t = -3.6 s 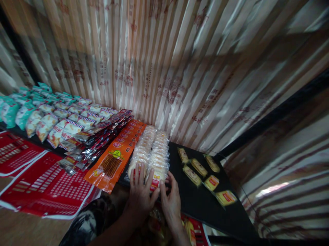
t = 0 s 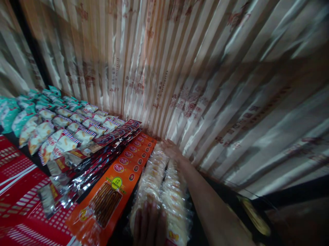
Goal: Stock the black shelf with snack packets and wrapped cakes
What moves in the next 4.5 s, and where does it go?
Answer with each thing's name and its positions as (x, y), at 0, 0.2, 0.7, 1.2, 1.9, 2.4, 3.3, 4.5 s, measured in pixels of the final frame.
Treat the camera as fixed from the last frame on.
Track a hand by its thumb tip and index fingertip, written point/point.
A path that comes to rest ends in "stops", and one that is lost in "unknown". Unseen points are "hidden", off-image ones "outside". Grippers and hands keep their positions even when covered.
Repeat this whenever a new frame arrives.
left hand: (163, 226)/(163, 212) (161, 223)/(163, 212) (158, 219)/(163, 206) (157, 219)/(161, 205) (169, 244)/(164, 209) (164, 242)/(159, 211) outside/(165, 237) outside
right hand: (162, 142)/(162, 140) (158, 144)/(158, 143) (161, 147)/(160, 147) (160, 146)/(161, 144) (189, 164)/(181, 159) outside/(193, 237) outside outside

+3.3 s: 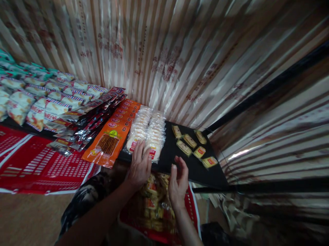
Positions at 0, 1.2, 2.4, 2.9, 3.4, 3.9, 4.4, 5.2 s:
left hand: (149, 158)/(151, 149) (135, 177)/(142, 171) (147, 194)/(151, 196) (141, 193)/(148, 196) (138, 117)/(142, 113) (148, 117)/(147, 112) (149, 120)/(148, 114) (149, 115)/(148, 111)
right hand: (175, 167)/(180, 158) (160, 205)/(155, 192) (160, 208)/(155, 197) unknown

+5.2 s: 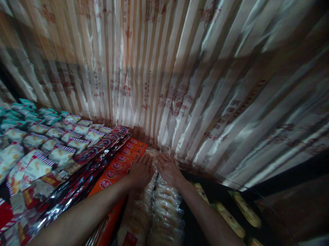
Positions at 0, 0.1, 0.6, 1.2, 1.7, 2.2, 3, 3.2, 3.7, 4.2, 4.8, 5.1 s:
row of clear-wrapped rice crackers: (141, 198) (142, 197) (141, 199) (140, 200) (139, 204) (140, 205) (140, 202) (140, 200) (143, 188) stops
row of clear-wrapped rice crackers: (167, 202) (166, 201) (165, 211) (164, 213) (164, 214) (163, 215) (164, 209) (165, 208) (167, 193) stops
left hand: (154, 168)/(152, 158) (154, 168)/(152, 158) (153, 170)/(152, 158) (153, 185)/(153, 171) (154, 188)/(153, 172) (155, 179)/(155, 166) (155, 175)/(153, 164) (155, 174)/(154, 163) (144, 147)/(147, 147) (151, 147)/(149, 149) stops
right hand: (156, 161)/(156, 157) (159, 156)/(157, 153) (165, 165)/(162, 157) (157, 192)/(158, 178) unknown

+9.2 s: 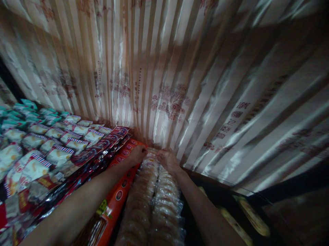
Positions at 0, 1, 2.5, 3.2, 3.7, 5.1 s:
row of clear-wrapped rice crackers: (142, 193) (140, 200) (139, 204) (139, 203) (139, 204) (139, 205)
left hand: (145, 152)/(147, 154) (144, 157)/(147, 159) (141, 171)/(141, 173) (139, 168)/(140, 166) (136, 177)/(139, 178) (136, 178)/(137, 179)
right hand: (157, 156)/(156, 157) (156, 161)/(154, 162) (157, 167)/(154, 168) (154, 172)/(153, 175) (154, 173)/(151, 174) (151, 185)/(149, 185)

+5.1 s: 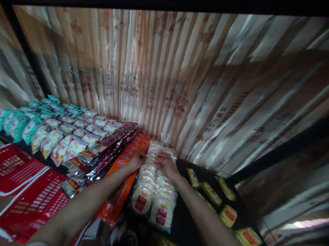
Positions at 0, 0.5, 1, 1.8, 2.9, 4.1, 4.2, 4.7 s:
left hand: (145, 159)/(146, 160) (146, 160)/(146, 160) (143, 167)/(143, 164) (142, 166)/(141, 168) (139, 171)/(140, 170) (138, 178)/(138, 178) (137, 183)/(138, 183) (137, 183)/(139, 183)
right hand: (156, 164)/(155, 164) (157, 164)/(155, 164) (157, 164)/(156, 165) (155, 167)/(154, 168) (155, 172)/(154, 174) (153, 178)/(153, 180) (153, 178)/(153, 180) (155, 176)/(153, 176)

